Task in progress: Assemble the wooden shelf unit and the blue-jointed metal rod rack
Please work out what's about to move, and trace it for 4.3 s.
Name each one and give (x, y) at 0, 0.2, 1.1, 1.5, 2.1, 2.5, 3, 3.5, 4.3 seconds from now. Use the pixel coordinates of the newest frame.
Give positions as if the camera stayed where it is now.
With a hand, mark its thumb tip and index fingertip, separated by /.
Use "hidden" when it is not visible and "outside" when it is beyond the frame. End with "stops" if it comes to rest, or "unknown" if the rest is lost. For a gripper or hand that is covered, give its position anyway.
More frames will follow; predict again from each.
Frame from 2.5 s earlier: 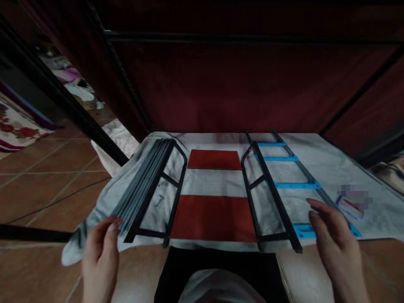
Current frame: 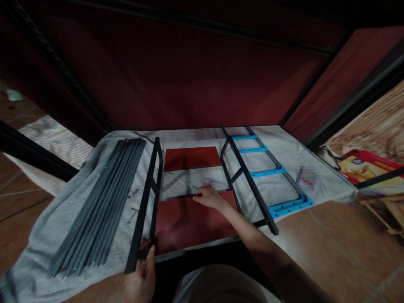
black metal side frame: hidden (146, 195) (125, 212) (123, 210) (118, 214) (89, 230) (96, 229) (97, 228) (84, 241)
large red-brown wooden shelf board: (196, 221) (196, 221) (207, 237) (203, 242) (188, 249) (182, 254) (176, 260) (173, 263) (176, 265)
right hand: (194, 198)/(197, 198) (194, 202)/(197, 198) (204, 239)/(205, 239) (196, 248)/(189, 242) (161, 257)/(134, 241) (154, 256)/(128, 245) (158, 257)/(133, 244) (157, 256)/(132, 244) (157, 257)/(132, 247)

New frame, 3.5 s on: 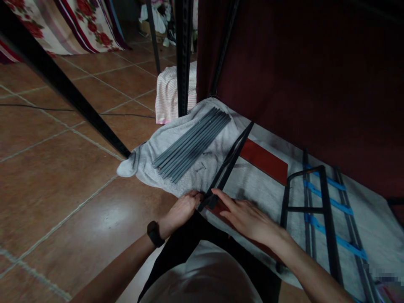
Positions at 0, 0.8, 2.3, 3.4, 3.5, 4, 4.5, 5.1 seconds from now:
large red-brown wooden shelf board: (245, 232) (246, 235) (246, 235) (253, 238) (253, 238) (251, 236) (240, 232) (237, 230)

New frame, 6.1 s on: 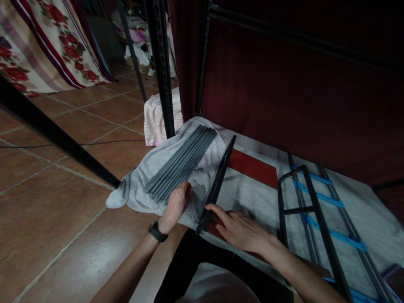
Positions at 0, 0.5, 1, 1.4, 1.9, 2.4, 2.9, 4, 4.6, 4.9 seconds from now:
black metal side frame: (218, 179) (216, 180) (211, 180) (210, 181) (210, 181) (214, 180) (219, 183) stops
large red-brown wooden shelf board: (251, 244) (242, 251) (230, 246) (227, 247) (228, 250) (245, 251) (256, 251) (266, 251) (263, 253) (262, 253)
small metal Allen key: (198, 196) (203, 213) (200, 214) (198, 217) (201, 217) hidden hidden (204, 220) (204, 217) (205, 216)
left hand: (191, 192)/(193, 193) (198, 214)/(201, 217) (194, 214)/(199, 217) (193, 218)/(198, 222) (196, 218)/(202, 222) (199, 218)/(209, 220) (204, 217)/(207, 219) (208, 217)/(207, 215) (206, 218)/(209, 219) (208, 217)/(209, 215)
right hand: (221, 226)/(207, 208) (220, 228)/(208, 206) (221, 227)/(206, 204) (220, 227)/(208, 202) (218, 233)/(209, 203) (217, 228)/(214, 217) (217, 229)/(211, 225) (218, 229)/(214, 227) (220, 229)/(214, 228) (219, 230)/(211, 225)

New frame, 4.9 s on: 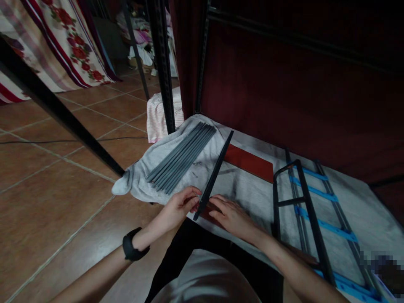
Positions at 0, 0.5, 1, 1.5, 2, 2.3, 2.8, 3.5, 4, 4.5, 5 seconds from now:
black metal side frame: (215, 173) (211, 171) (212, 168) (206, 169) (205, 170) (205, 170) (202, 171) (202, 171) (200, 171) (201, 171) (203, 171)
large red-brown wooden shelf board: (249, 231) (246, 231) (237, 233) (227, 229) (225, 230) (225, 229) stops
left hand: (201, 200)/(203, 199) (202, 205)/(204, 188) (199, 203)/(204, 188) (198, 198)/(201, 200) (198, 198)/(201, 202) (198, 198)/(201, 201) (197, 198)/(201, 202) (196, 199)/(201, 202) (191, 198)/(195, 199) (196, 199)/(201, 202) (196, 200)/(201, 202)

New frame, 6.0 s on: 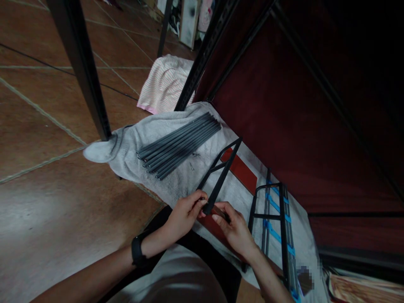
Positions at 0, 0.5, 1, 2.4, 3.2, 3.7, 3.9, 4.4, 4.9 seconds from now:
black metal side frame: (220, 172) (220, 173) (229, 172) (234, 176) (233, 176) (232, 176) (231, 176) (230, 176) (224, 176)
large red-brown wooden shelf board: (224, 236) (232, 239) (243, 240) (249, 243) (249, 244) (249, 245) (249, 244) (243, 245) (240, 241)
left hand: (206, 200)/(208, 205) (204, 205)/(210, 199) (208, 201)/(211, 202) (210, 201)/(207, 200) (212, 201)/(209, 201) (213, 201)/(210, 197) (213, 203)/(210, 200) (213, 203)/(209, 199) (192, 203)/(187, 209)
right hand: (215, 216)/(212, 208) (215, 216)/(213, 194) (215, 216)/(208, 196) (214, 212)/(209, 190) (214, 213)/(210, 189) (215, 214)/(211, 188) (214, 213)/(211, 188) (212, 214)/(209, 187) (218, 212)/(215, 187)

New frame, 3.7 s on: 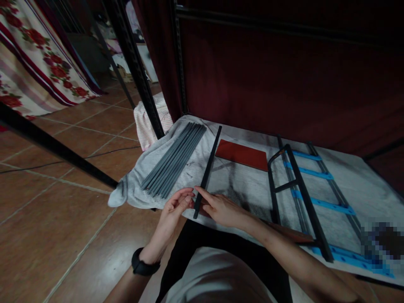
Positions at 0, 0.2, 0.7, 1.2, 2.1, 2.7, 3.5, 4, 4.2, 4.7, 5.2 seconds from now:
large red-brown wooden shelf board: (249, 222) (248, 222) (240, 224) (232, 222) (233, 222) (234, 222) (234, 221) (237, 222) (237, 222) (237, 223) (244, 221)
left hand: (193, 198)/(194, 194) (195, 199)/(195, 198) (195, 199)/(195, 197) (192, 206)/(193, 213) (195, 207)/(195, 209) (195, 207)/(195, 210) (196, 207)/(197, 210) (195, 210)/(197, 211) (194, 211)/(198, 212) (194, 210)/(199, 212) (190, 200)/(193, 202)

